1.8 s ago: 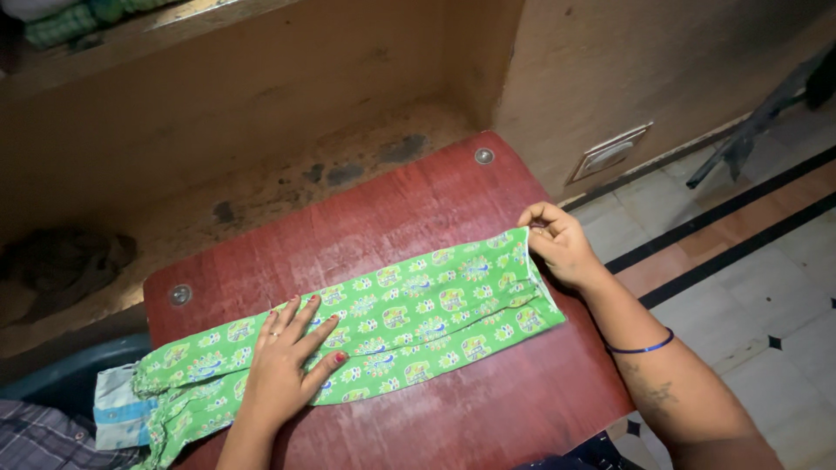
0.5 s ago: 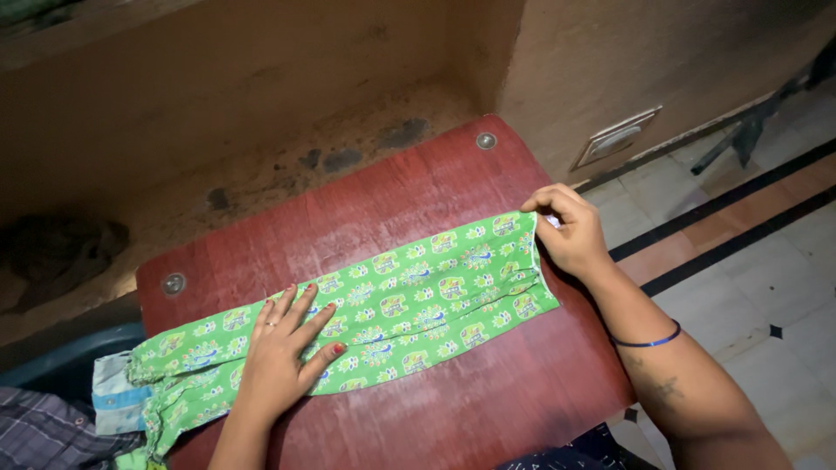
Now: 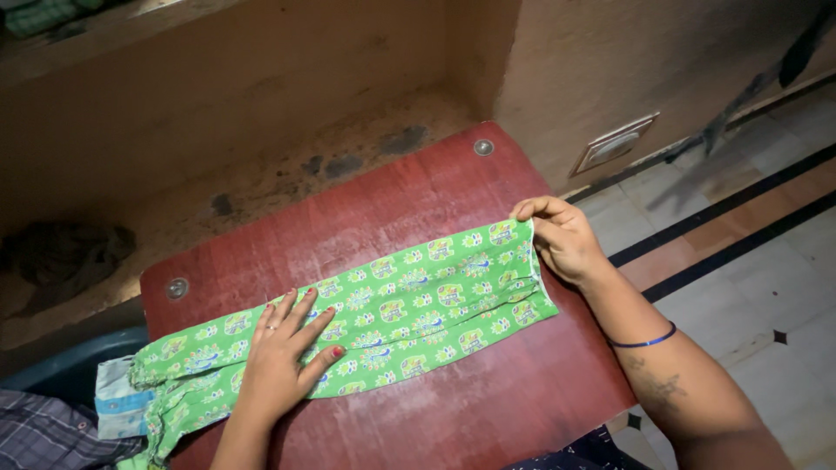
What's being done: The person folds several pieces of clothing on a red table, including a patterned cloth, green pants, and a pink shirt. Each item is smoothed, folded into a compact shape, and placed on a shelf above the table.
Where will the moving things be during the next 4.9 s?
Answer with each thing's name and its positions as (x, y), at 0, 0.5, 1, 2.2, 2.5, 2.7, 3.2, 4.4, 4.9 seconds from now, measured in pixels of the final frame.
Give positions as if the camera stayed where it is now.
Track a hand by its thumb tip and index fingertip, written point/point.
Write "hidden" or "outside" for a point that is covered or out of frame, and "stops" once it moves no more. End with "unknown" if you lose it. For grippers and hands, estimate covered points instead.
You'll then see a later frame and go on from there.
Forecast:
green patterned sleeveless garment: (363, 322) (364, 327) (361, 329) (359, 327) (358, 326) (357, 328) (359, 326) (370, 324) (340, 330)
left hand: (341, 350)/(332, 311) (340, 352)/(332, 313) (340, 354)/(330, 314) (336, 354)/(326, 314) (336, 355)/(326, 315) (336, 355)/(326, 315) (335, 354)/(327, 314) (359, 346)/(348, 304) (470, 294)/(454, 252)
right hand: (529, 221)/(526, 214) (525, 225)/(529, 204) (528, 229)/(516, 218) (523, 220)/(520, 214) (525, 216)/(521, 209) (524, 214)/(514, 207) (511, 233)/(519, 202) (513, 272)/(508, 201) (492, 310)/(470, 267)

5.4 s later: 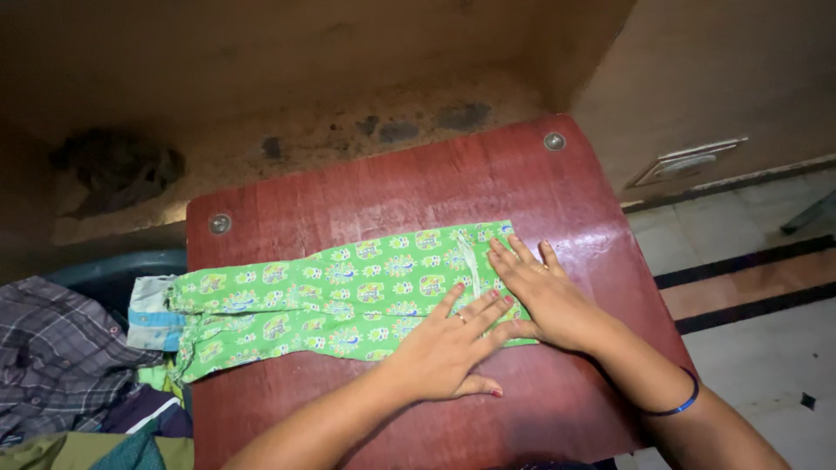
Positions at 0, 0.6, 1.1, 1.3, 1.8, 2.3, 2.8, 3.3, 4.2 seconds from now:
left hand: (500, 394)/(513, 320) (504, 375)/(462, 281) (569, 304)/(523, 225) (521, 305)/(483, 229) (476, 273)/(433, 216) (485, 309)/(457, 236) (487, 250)/(467, 225) (456, 245)/(460, 239) (448, 244)/(453, 239)
right hand: (500, 331)/(492, 253) (495, 338)/(490, 251) (501, 326)/(485, 269) (494, 339)/(489, 254) stops

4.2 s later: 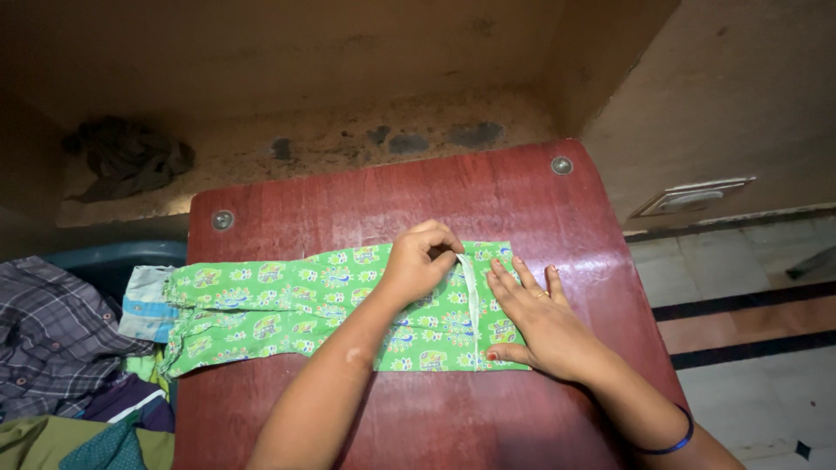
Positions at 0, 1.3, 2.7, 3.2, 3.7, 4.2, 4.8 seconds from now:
left hand: (451, 255)/(457, 250) (468, 280)/(480, 277) (511, 360)/(478, 267) (477, 318)/(470, 264) (466, 364)/(461, 266) (427, 318)/(451, 255) (413, 309)/(439, 260)
right hand: (489, 358)/(489, 270) (492, 356)/(491, 271) (493, 350)/(492, 270) (492, 351)/(492, 271) (485, 353)/(485, 269) (479, 340)/(486, 276) (508, 299)/(498, 273)

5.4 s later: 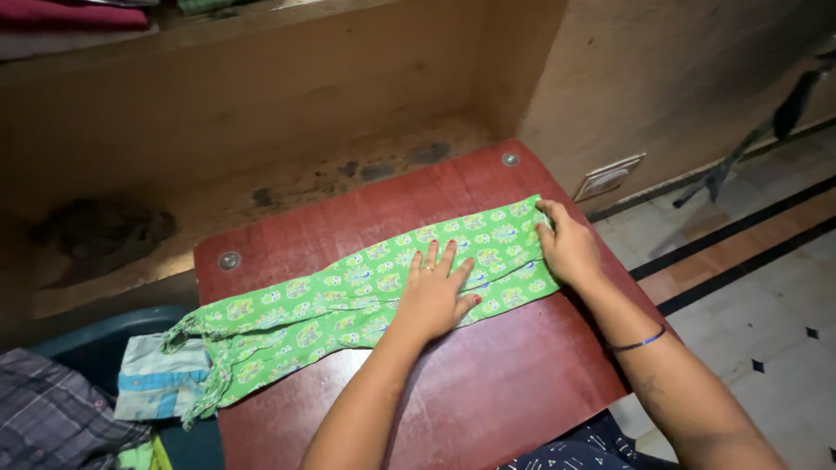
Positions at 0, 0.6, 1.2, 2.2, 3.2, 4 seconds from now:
green patterned sleeveless garment: (387, 290) (439, 275) (462, 268) (462, 268) (454, 269) (454, 269)
left hand: (479, 300)/(471, 258) (496, 303)/(472, 250) (467, 293)/(433, 241) (366, 343)/(324, 262) (298, 357)/(297, 326) (284, 343)/(283, 326)
right hand: (541, 226)/(546, 204) (564, 210)/(571, 178) (475, 256)/(472, 221) (478, 264)/(476, 221) stops

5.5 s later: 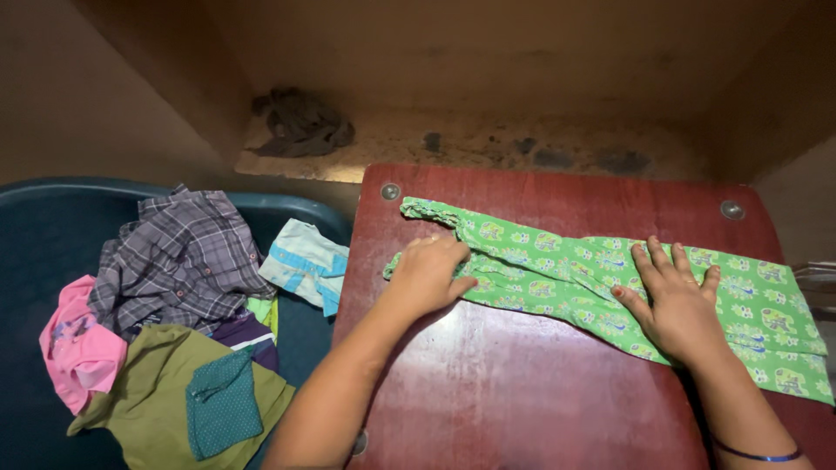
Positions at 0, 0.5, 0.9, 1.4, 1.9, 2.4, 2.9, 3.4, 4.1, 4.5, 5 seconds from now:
left hand: (476, 283)/(460, 264) (459, 265)/(468, 251) (475, 267)/(469, 259) (473, 267)/(477, 243) (476, 253)/(449, 207) (469, 245)/(427, 194) (434, 232)/(414, 206) (418, 218)/(416, 205) (398, 215)/(403, 205) (385, 225)/(400, 222) (388, 223)/(403, 217)

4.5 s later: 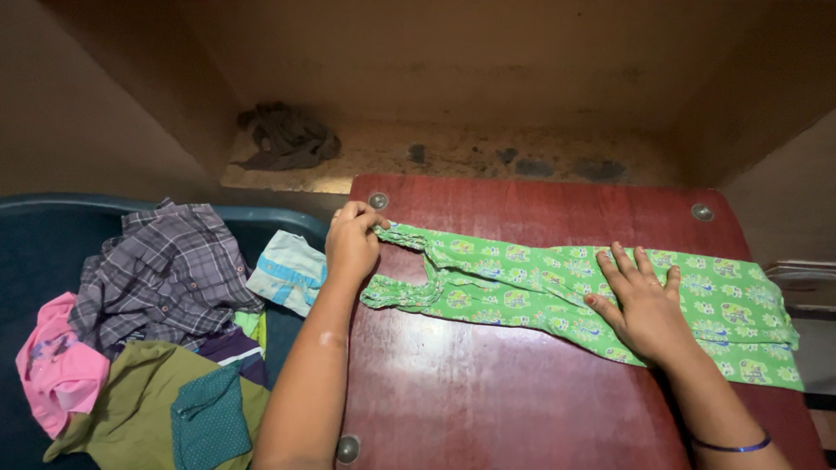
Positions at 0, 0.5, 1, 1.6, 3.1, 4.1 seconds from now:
green patterned sleeveless garment: (567, 292) (566, 290) (552, 290) (555, 296) (628, 301) (638, 285)
left hand: (371, 231)/(385, 228) (374, 229)/(388, 223) (388, 227)/(380, 220) (359, 215)/(355, 207) (573, 318)/(569, 264) (581, 322)/(578, 258)
right hand: (588, 298)/(602, 254) (587, 293)/(601, 250) (391, 333)/(367, 303) (344, 365)/(344, 355) (747, 289)/(746, 263) (652, 320)/(671, 252)

